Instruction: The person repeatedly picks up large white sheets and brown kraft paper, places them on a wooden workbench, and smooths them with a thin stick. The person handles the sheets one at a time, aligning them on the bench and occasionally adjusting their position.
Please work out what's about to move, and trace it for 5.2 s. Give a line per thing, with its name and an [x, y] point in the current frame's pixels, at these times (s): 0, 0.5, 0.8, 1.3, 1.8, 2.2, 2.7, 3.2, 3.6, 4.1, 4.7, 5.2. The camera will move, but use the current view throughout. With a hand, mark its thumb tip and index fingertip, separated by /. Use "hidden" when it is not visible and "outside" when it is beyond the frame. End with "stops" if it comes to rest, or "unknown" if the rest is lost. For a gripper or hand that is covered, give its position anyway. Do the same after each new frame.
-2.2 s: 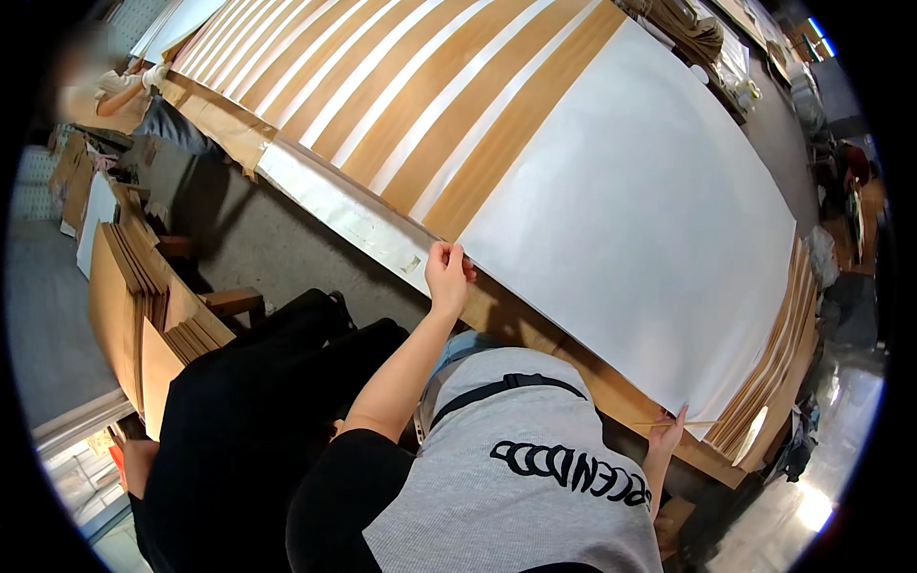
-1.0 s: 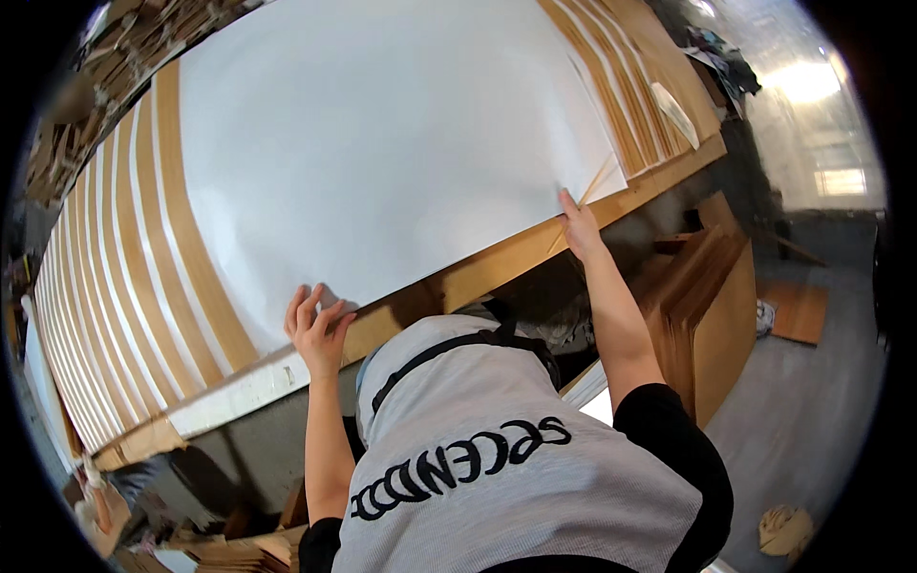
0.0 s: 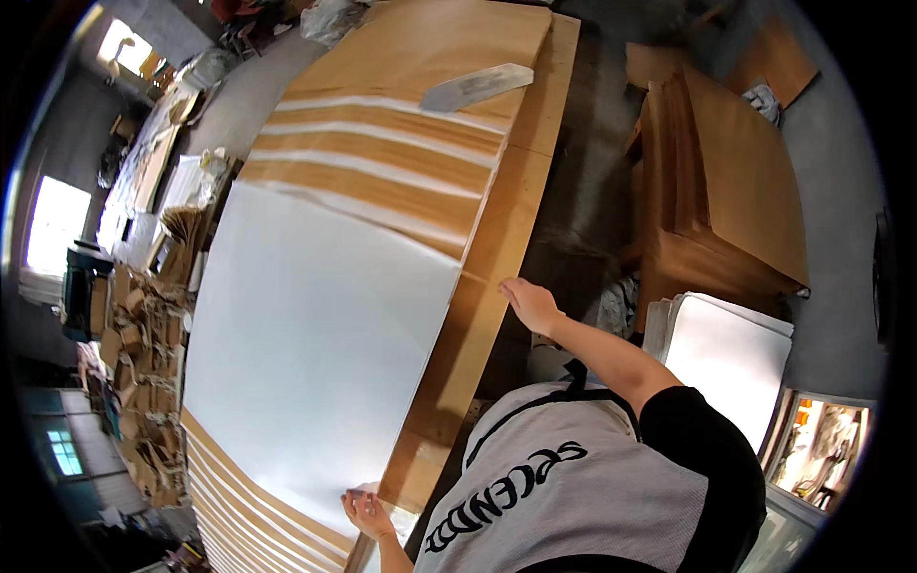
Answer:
thin wooden stick: [494, 284] [557, 287] [617, 210] [696, 170] [723, 116] [740, 146] [734, 154] [742, 143] [739, 146] [741, 131] [743, 140] [743, 133]
large white sheet with kraft backing: [308, 344] [628, 176] stops
left hand: [374, 498]/[369, 498] [335, 364]/[321, 361] [515, 165]/[524, 162] [588, 86]/[594, 88] [591, 61]/[594, 63] [600, 46]/[599, 49] [645, 40]/[645, 44] [645, 47]/[645, 50] [633, 46]/[632, 49] [639, 46]/[638, 50] [698, 90]/[698, 93] [704, 100]/[702, 103]
right hand: [507, 292]/[507, 289] [558, 286]/[557, 288] [625, 215]/[622, 218] [699, 174]/[697, 177] [725, 120]/[723, 120] [740, 144]/[738, 149] [733, 152]/[729, 152] [740, 139]/[739, 145] [737, 142]/[734, 146] [741, 131]/[740, 134] stops

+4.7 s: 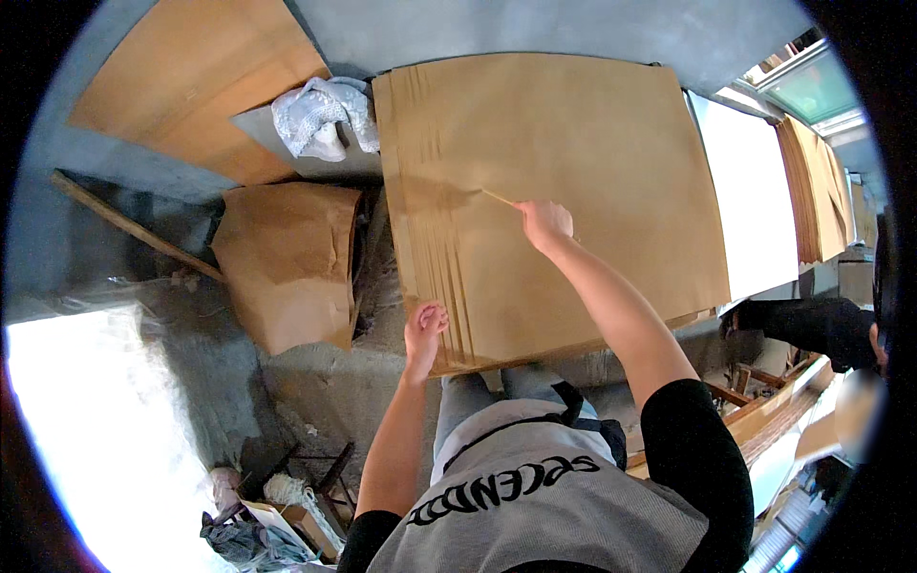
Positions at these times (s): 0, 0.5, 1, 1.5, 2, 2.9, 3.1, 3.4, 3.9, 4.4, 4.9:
thin wooden stick: [513, 205] [512, 214] [599, 325] [594, 372] [667, 347] [689, 316] [675, 334] [584, 325] [688, 309] [722, 317] [719, 306]
bunch of brown kraft sheets: [552, 201] [566, 200] [561, 222] [564, 223] [572, 232] [558, 228] [555, 230] [557, 227] [567, 234] [580, 225] [554, 220]
large white sheet: [745, 193] [745, 193] [745, 193] [745, 193] [745, 193] [745, 193] [745, 193] [745, 193] [745, 193] [745, 193] [742, 222]
left hand: [437, 312]/[437, 305] [437, 286]/[430, 282] [449, 333]/[455, 330] [524, 333]/[523, 329] [499, 365]/[507, 370] [516, 350]/[521, 353] [517, 352]/[521, 354] [526, 351]/[529, 355] [506, 356]/[512, 362] [475, 364]/[479, 369] [466, 377]/[468, 380]
right hand: [524, 212]/[517, 210] [533, 223]/[522, 215] [613, 344]/[613, 339] [591, 396]/[593, 396] [667, 330]/[668, 348] [688, 317]/[685, 325] [679, 327]/[676, 328] [610, 329]/[609, 321] [694, 318]/[693, 319] [717, 320]/[717, 323] [716, 310]/[719, 308]

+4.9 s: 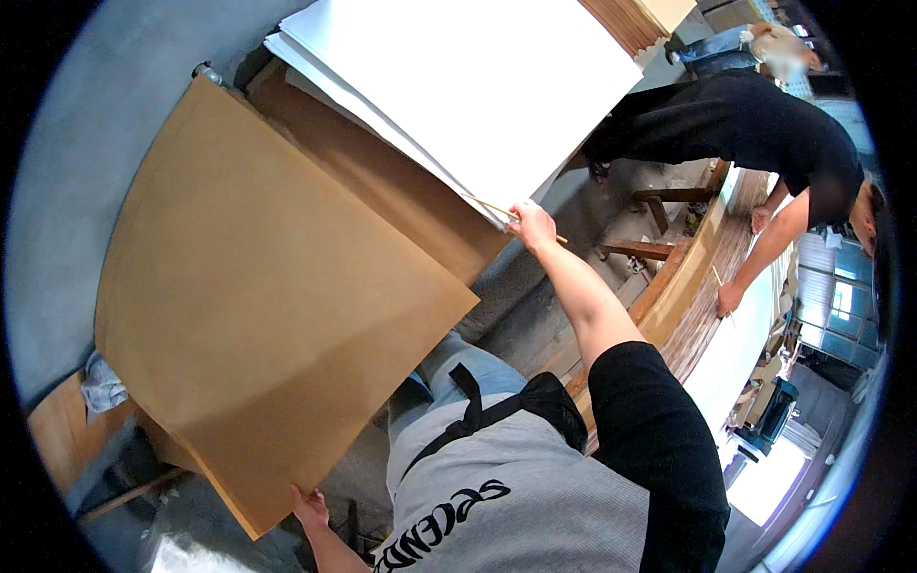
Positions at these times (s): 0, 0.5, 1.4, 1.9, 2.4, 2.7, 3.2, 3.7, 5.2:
thin wooden stick: [513, 216] [517, 182] [264, 455] [313, 451] [486, 286] [469, 245] [490, 235] [490, 257] [462, 299]
bunch of brown kraft sheets: [265, 294] [262, 294] [166, 346] [263, 453] [246, 468] [255, 473] [269, 463] [269, 462] [205, 459]
large white sheet: [473, 86] [457, 60] [277, 331] [239, 309] [259, 297] [256, 301] [254, 320] [256, 323] [270, 302]
left hand: [288, 486]/[298, 481] [299, 482]/[305, 477] [318, 437]/[324, 428] [320, 447]/[328, 438] [334, 467]/[332, 467] [312, 473]/[312, 477] [316, 473]/[322, 477] [305, 468]/[311, 467] [303, 462]/[312, 458]
right hand: [511, 224]/[515, 217] [508, 192]/[514, 186] [276, 460]/[278, 449] [319, 458]/[329, 449] [464, 269]/[468, 272] [465, 232]/[461, 237] [475, 234]/[479, 236] [476, 253]/[478, 259] [452, 300]/[459, 313]

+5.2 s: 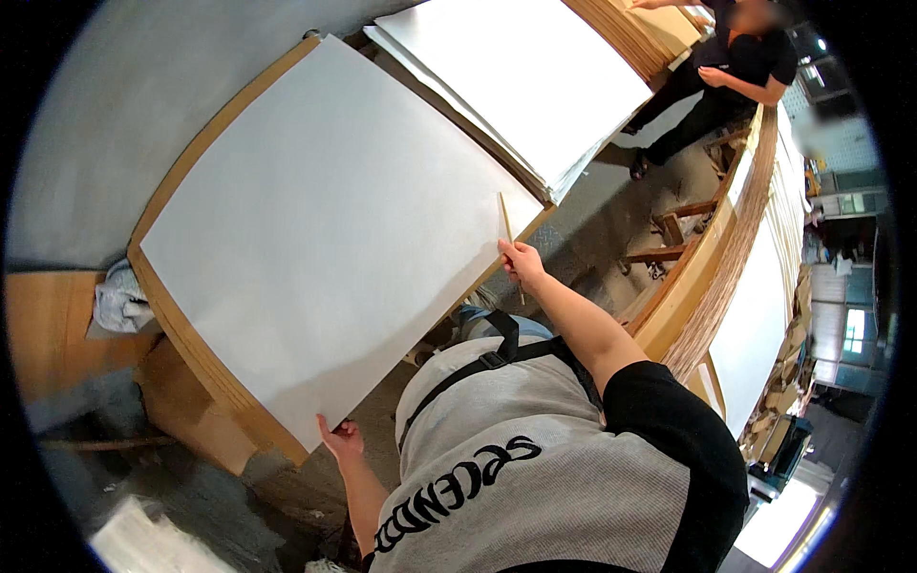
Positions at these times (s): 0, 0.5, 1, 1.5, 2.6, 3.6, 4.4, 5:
thin wooden stick: [510, 244] [508, 242] [568, 202] [847, 352] hidden [660, 355] [658, 369] [666, 370]
bunch of brown kraft sheets: [215, 375] [205, 326] [633, 182] [810, 152] [835, 235] [775, 276] [771, 270] [771, 268]
large white sheet: [330, 236] [341, 222] [424, 156] [874, 335] [827, 330] [747, 337] [750, 321] [751, 319]
left hand: [320, 416]/[330, 414] [301, 429]/[313, 427] [93, 174]/[104, 172] unknown
right hand: [502, 244]/[506, 257] [494, 252]/[499, 268] [549, 209]/[544, 228] [856, 334]/[850, 339] [762, 481]/[743, 499] [673, 379]/[663, 381] [670, 387]/[662, 386] [676, 382]/[666, 382]

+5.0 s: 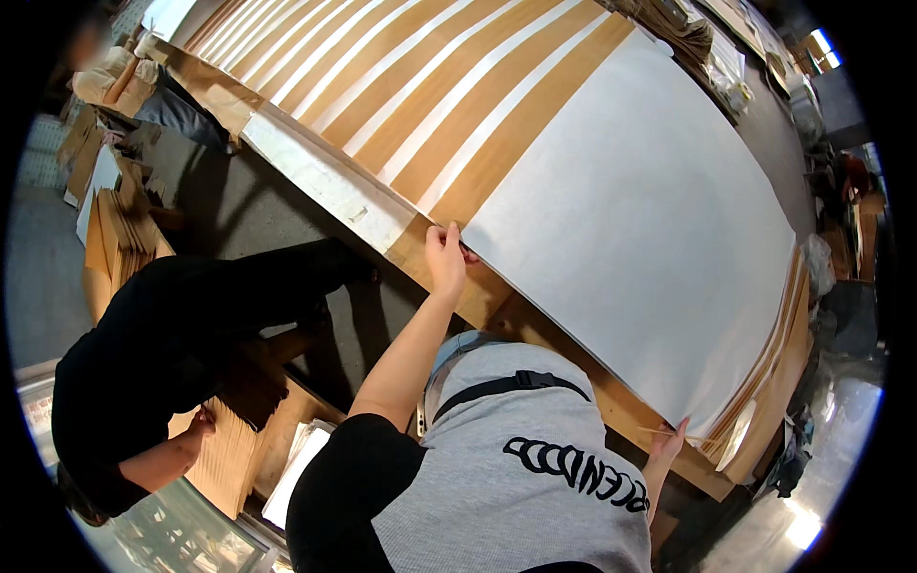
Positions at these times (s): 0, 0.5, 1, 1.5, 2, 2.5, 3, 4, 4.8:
thin wooden stick: [673, 434] [671, 432] [674, 428] [658, 432] [640, 457] [588, 516] [563, 557] [594, 569] [601, 565]
bunch of brown kraft sheets: [523, 129] [550, 136] [606, 147] [584, 118] [614, 107] hidden hidden hidden hidden
large white sheet: [645, 229] [668, 255] [683, 286] [699, 283] [699, 290] [749, 431] hidden hidden hidden
left hand: [452, 224]/[455, 237] [475, 232]/[463, 240] [528, 293]/[539, 273] [516, 286]/[532, 264] [536, 280]/[545, 261] [663, 475]/[664, 475] [631, 542]/[627, 544] [594, 536]/[580, 543] [606, 560]/[590, 556]
right hand: [690, 419]/[684, 408] [686, 418]/[682, 408] [680, 412]/[674, 404] [659, 427]/[653, 432] [641, 461]/[637, 458] [586, 529]/[583, 525] [562, 554]/[564, 551] outside/[584, 572] [600, 565]/[598, 567]

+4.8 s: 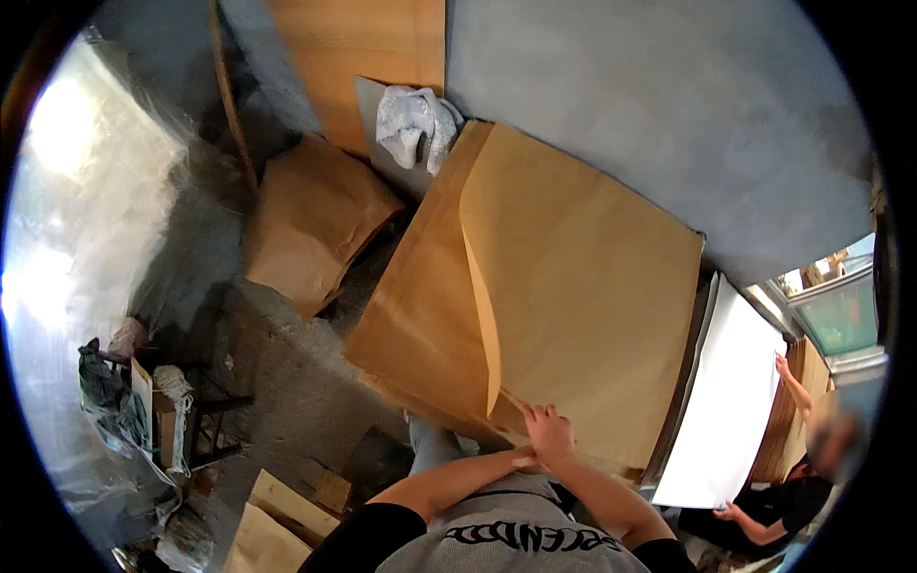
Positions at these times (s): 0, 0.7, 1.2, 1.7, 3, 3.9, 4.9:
thin wooden stick: [519, 404] [500, 305] [500, 259] [477, 236] [450, 237] [441, 243] [496, 275]
brown kraft sheet: [580, 294] [532, 270] [531, 259] [534, 262] [543, 278] [557, 280] [558, 287]
left hand: [558, 475]/[567, 455] [391, 332]/[397, 312] [381, 335]/[398, 314] [383, 338]/[401, 320] [373, 332]/[392, 308] [373, 328]/[394, 308] [371, 335]/[399, 315]
right hand: [535, 424]/[529, 407] [524, 328]/[514, 312] [507, 272]/[501, 263] [495, 254]/[490, 247] [470, 258]/[465, 253] [446, 255]/[454, 262] [496, 290]/[494, 283]

